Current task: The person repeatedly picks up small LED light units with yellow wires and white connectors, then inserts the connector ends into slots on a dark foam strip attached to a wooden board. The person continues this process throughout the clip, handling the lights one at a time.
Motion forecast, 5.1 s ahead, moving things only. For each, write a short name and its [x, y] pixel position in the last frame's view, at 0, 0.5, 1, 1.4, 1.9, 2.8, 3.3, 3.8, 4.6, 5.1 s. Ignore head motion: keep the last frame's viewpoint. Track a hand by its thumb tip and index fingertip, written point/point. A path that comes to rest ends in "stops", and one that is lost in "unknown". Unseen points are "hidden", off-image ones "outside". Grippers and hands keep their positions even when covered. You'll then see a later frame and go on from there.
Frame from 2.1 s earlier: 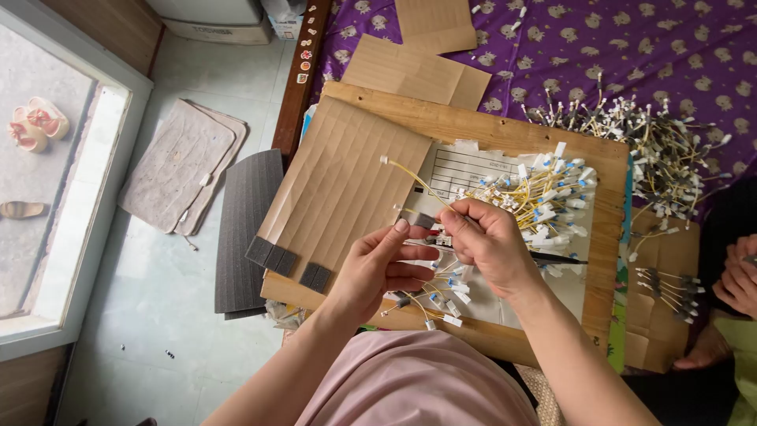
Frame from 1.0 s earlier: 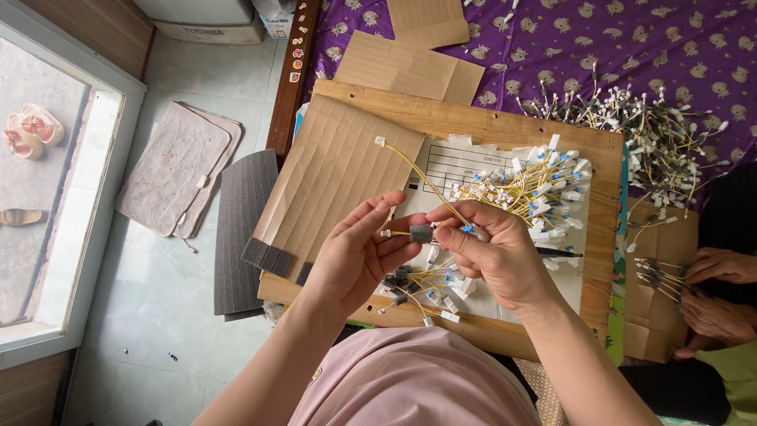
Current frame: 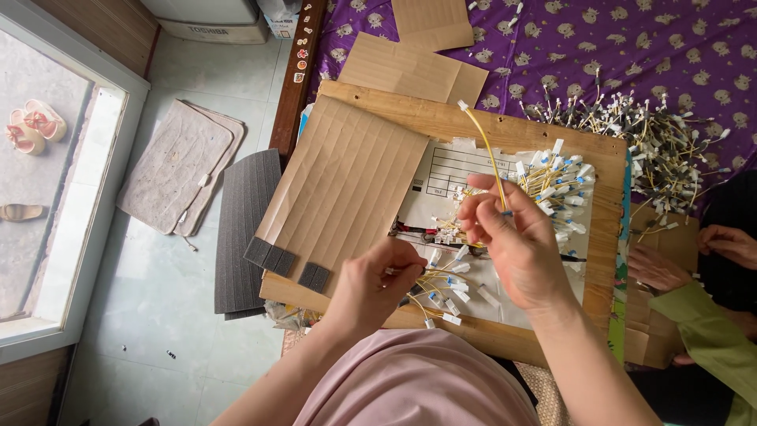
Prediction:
yellow wire with white connectors: [493, 160] [462, 217] [419, 231] [424, 233] [431, 236] [429, 234] [432, 234] [433, 238] [437, 243] [435, 246]
dark foam piece: [321, 279] [341, 274] [362, 268] [376, 264] [412, 235] [414, 234] [416, 231] [416, 218] [421, 238] [422, 242]
left hand: [416, 270]/[416, 259] [316, 290]/[324, 273] [332, 324]/[312, 310] [369, 262]/[361, 235] [410, 242]/[405, 242] [412, 238]/[408, 242] [415, 231]/[409, 238] [370, 212]/[414, 232] [378, 215]/[407, 204] [416, 264]/[406, 204]
right hand: [483, 206]/[470, 183] [457, 217]/[441, 197] [422, 235]/[412, 227] [419, 235]/[407, 220] [428, 237]/[425, 206] [434, 242]/[419, 226] [428, 240]/[424, 234] [434, 242]/[432, 239] [432, 249]/[429, 250] [432, 250]/[434, 253]

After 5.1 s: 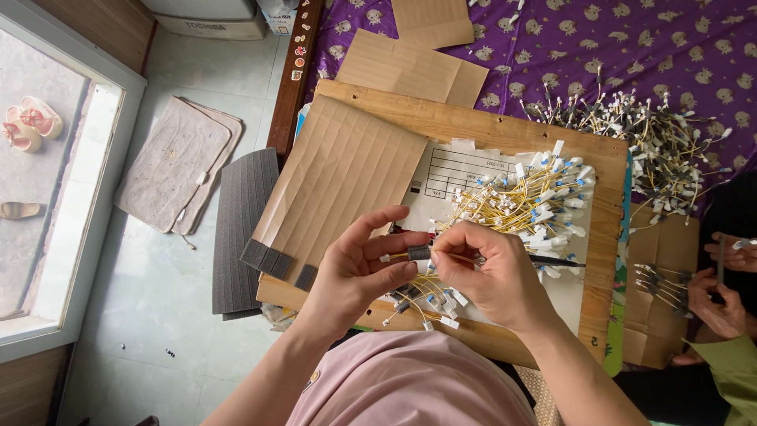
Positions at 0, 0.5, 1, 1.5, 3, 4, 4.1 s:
yellow wire with white connectors: [433, 253] [425, 277] hidden hidden hidden hidden hidden
yellow wire with white connectors: hidden hidden hidden [517, 178] [425, 236] stops
dark foam piece: [306, 277] [306, 277] [306, 277] hidden [405, 251] [410, 238] [410, 237]
left hand: [413, 272]/[403, 210] [409, 280]/[414, 264] [297, 294]/[298, 268] [305, 300]/[302, 295] [397, 260]/[394, 251] [413, 235]/[401, 244] [412, 234]/[402, 244]
right hand: [429, 257]/[432, 261] [490, 231]/[480, 225] [495, 218]/[499, 225] [515, 180]/[505, 168] [425, 241]/[416, 239] stops

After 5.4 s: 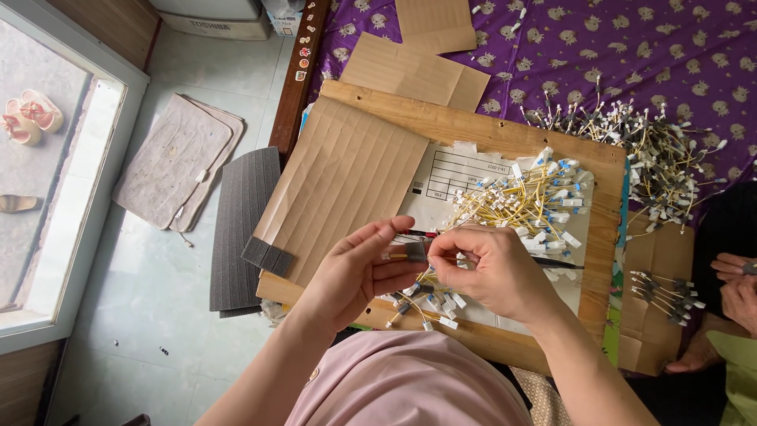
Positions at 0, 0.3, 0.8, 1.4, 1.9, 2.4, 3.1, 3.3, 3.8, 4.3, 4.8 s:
yellow wire with white connectors: [429, 254] [434, 256] [418, 271] [412, 282] hidden hidden hidden hidden hidden hidden hidden
yellow wire with white connectors: hidden hidden hidden hidden [440, 262] [462, 259] [419, 234] [420, 232] [423, 232] [425, 233] [432, 236]
yellow wire with white connectors: hidden hidden hidden hidden hidden [495, 262] [467, 244] [459, 240] [440, 229] [442, 232] [443, 235]
dark foam piece: [283, 263] [283, 263] [283, 263] [283, 263] [283, 263] [304, 264] [334, 266] [389, 253] [409, 238] stops
left hand: [391, 230]/[412, 223] [423, 274]/[421, 216] [411, 273]/[408, 256] [373, 273]/[379, 271] [404, 317]/[408, 293] [274, 277]/[288, 260] [341, 273]/[332, 259] [385, 259]/[379, 247] [404, 245]/[397, 245] [409, 243]/[401, 246] [417, 245]/[421, 274]
right hand: [431, 263]/[429, 264] [433, 260]/[433, 264] [423, 257]/[411, 280] [467, 326]/[457, 329] [429, 265]/[431, 265] [473, 264]/[455, 252] [421, 239]/[415, 230] [422, 238]/[419, 231] [425, 238]/[420, 237] [427, 240]/[420, 238] [429, 241]/[429, 237]

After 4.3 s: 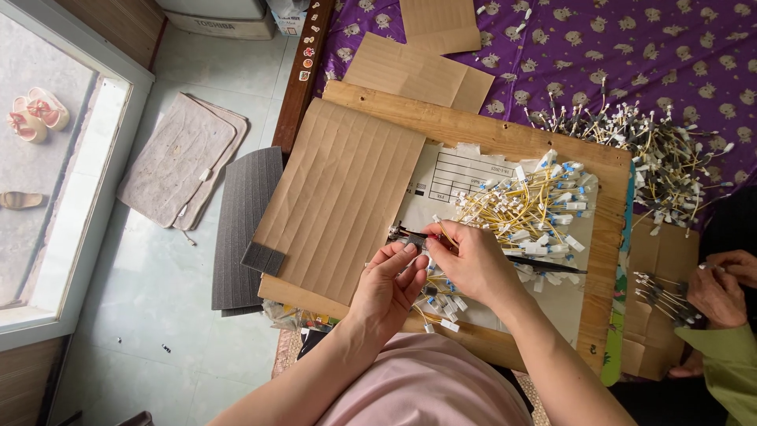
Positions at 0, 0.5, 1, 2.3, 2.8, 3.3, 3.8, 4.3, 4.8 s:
yellow wire with white connectors: [431, 238] [437, 242] [439, 251] [437, 265] [418, 281] hidden hidden hidden hidden
yellow wire with white connectors: [447, 237] [448, 241] [474, 249] [479, 257] [446, 229] [411, 240] [421, 246] [430, 243] [432, 243]
dark foam piece: [415, 241] [419, 244] [425, 242] [426, 265] hidden hidden hidden hidden hidden
dark foam piece: [273, 263] [273, 263] [273, 263] [273, 263] [273, 263] [290, 264] [307, 265] [323, 265] [408, 275]
left hand: [413, 248]/[405, 251] [422, 250]/[425, 279] [387, 226]/[424, 239] [432, 279]/[422, 220] [404, 273]/[404, 252] [273, 272]/[284, 248] [276, 278]/[275, 273] [315, 280]/[311, 274] [402, 284]/[396, 278]
right hand: [432, 245]/[425, 243] [434, 247]/[434, 242] [440, 261]/[442, 262] [436, 267]/[435, 277] [443, 239]/[438, 216] [423, 244]/[411, 231] [426, 252]/[411, 224] [431, 253]/[424, 218] [433, 250]/[420, 239]

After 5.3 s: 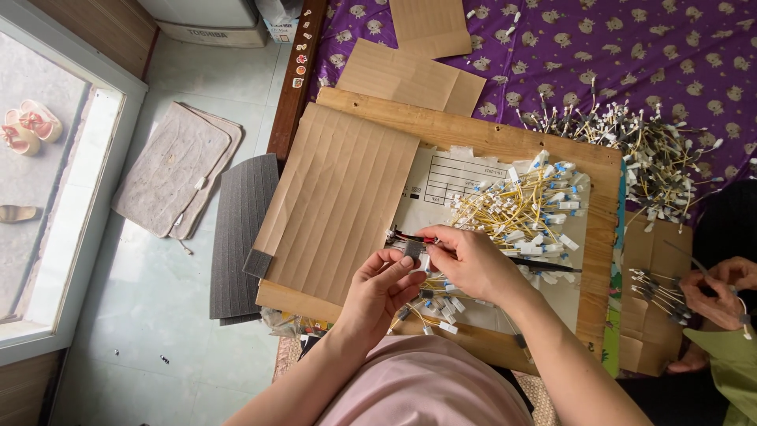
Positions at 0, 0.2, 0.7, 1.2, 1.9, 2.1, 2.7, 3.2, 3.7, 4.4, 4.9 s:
yellow wire with white connectors: [427, 243] [427, 243] [426, 242] [436, 249] [437, 255] [441, 259] [423, 275] hidden hidden hidden hidden
foam-wrapped yellow wire: [517, 336] [517, 336] [517, 336] [517, 336] [517, 336] [517, 336] [517, 336] [514, 328] [426, 328] hidden hidden
small bunch of yellow wires: hidden hidden hidden hidden hidden hidden hidden hidden hidden [458, 222] [489, 168]
left hand: [408, 261]/[403, 262] [408, 259]/[401, 261] [414, 240]/[406, 251] [387, 240]/[420, 255] [386, 233]/[409, 228] [380, 234]/[403, 219] [414, 271]/[410, 270] [292, 257]/[292, 250] [267, 273]/[269, 266] [240, 284]/[238, 271] [272, 276]/[283, 256]
right hand: [432, 253]/[418, 243] [433, 254]/[419, 244] [432, 254]/[417, 241] [429, 251]/[428, 258] [434, 260]/[430, 263] [433, 264]/[430, 265] [523, 275]/[513, 288] [502, 331]/[507, 338] [443, 330]/[434, 340] [459, 207]/[446, 218] [490, 182]/[488, 191]

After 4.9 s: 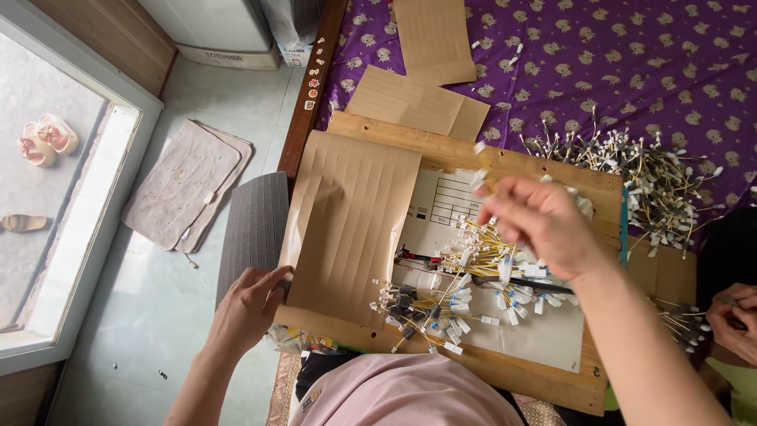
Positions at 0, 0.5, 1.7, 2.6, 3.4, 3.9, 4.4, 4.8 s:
small bunch of yellow wires: [491, 192] [429, 233] [416, 237] [431, 249] [433, 249] [437, 248] [437, 247] [455, 249]
dark foam piece: [275, 286] [279, 293] [310, 283] [370, 278] [408, 267] [416, 265] [420, 262] [425, 247]
left hand: [279, 289]/[291, 270] [276, 301]/[284, 286] [303, 292]/[306, 261] [367, 285]/[365, 276] [406, 276]/[401, 276] [416, 267]/[410, 270] [420, 258]/[416, 272] [391, 248]/[426, 259]
right hand: [492, 204]/[490, 213] [424, 253]/[418, 251] [412, 245]/[404, 249] [425, 257]/[426, 258] [431, 262]/[431, 264] [432, 263]/[433, 264] [431, 261]/[436, 264] [440, 266]/[441, 261]

